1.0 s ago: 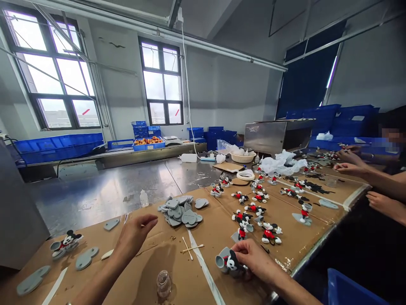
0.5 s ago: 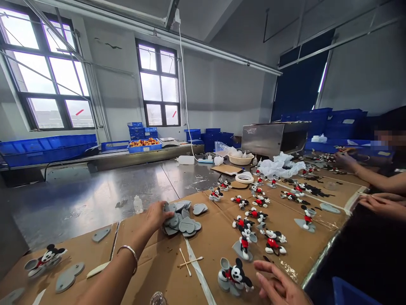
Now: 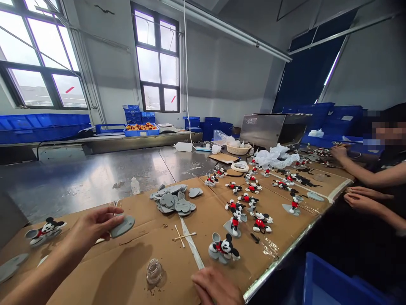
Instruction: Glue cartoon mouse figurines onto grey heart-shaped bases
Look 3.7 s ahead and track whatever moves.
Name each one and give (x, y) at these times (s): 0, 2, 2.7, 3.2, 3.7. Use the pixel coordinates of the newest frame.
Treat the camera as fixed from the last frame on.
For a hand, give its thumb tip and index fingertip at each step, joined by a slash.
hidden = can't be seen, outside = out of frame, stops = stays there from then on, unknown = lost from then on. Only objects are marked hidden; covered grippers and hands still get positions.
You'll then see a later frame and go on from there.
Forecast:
grey heart-shaped base: (122, 225) outside stops
small translucent glue bottle: (135, 186) (121, 235) (136, 264) (141, 261) (141, 262)
left hand: (126, 213)/(123, 212) (119, 247)/(118, 231) (120, 264)/(132, 250) (118, 257)/(136, 246) (117, 256)/(135, 244)
right hand: (197, 282)/(186, 281) (184, 245)/(173, 243) (197, 291)/outside stops

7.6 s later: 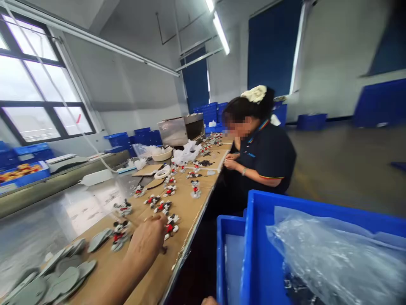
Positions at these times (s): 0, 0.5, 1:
mouse figurine with red shorts: (169, 226) (172, 247) (181, 296)

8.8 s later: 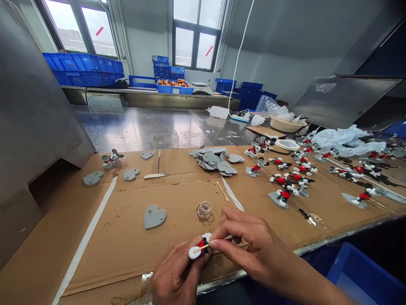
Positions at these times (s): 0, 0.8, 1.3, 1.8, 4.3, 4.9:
wooden cotton swab: (207, 246) (219, 206) (217, 203) (215, 234) (222, 235) (221, 227)
right hand: (213, 240)/(214, 250) (226, 204)/(226, 210) (220, 202)/(220, 206) (223, 225)/(225, 234) (229, 230)/(232, 238) (229, 222)/(231, 230)

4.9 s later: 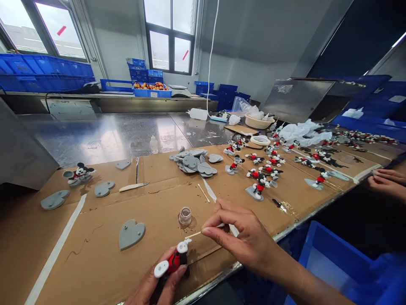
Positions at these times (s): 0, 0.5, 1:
wooden cotton swab: (196, 234) (196, 208) (185, 239)
right hand: (204, 227)/(206, 235) (200, 206)/(201, 213) (196, 229)/(197, 239)

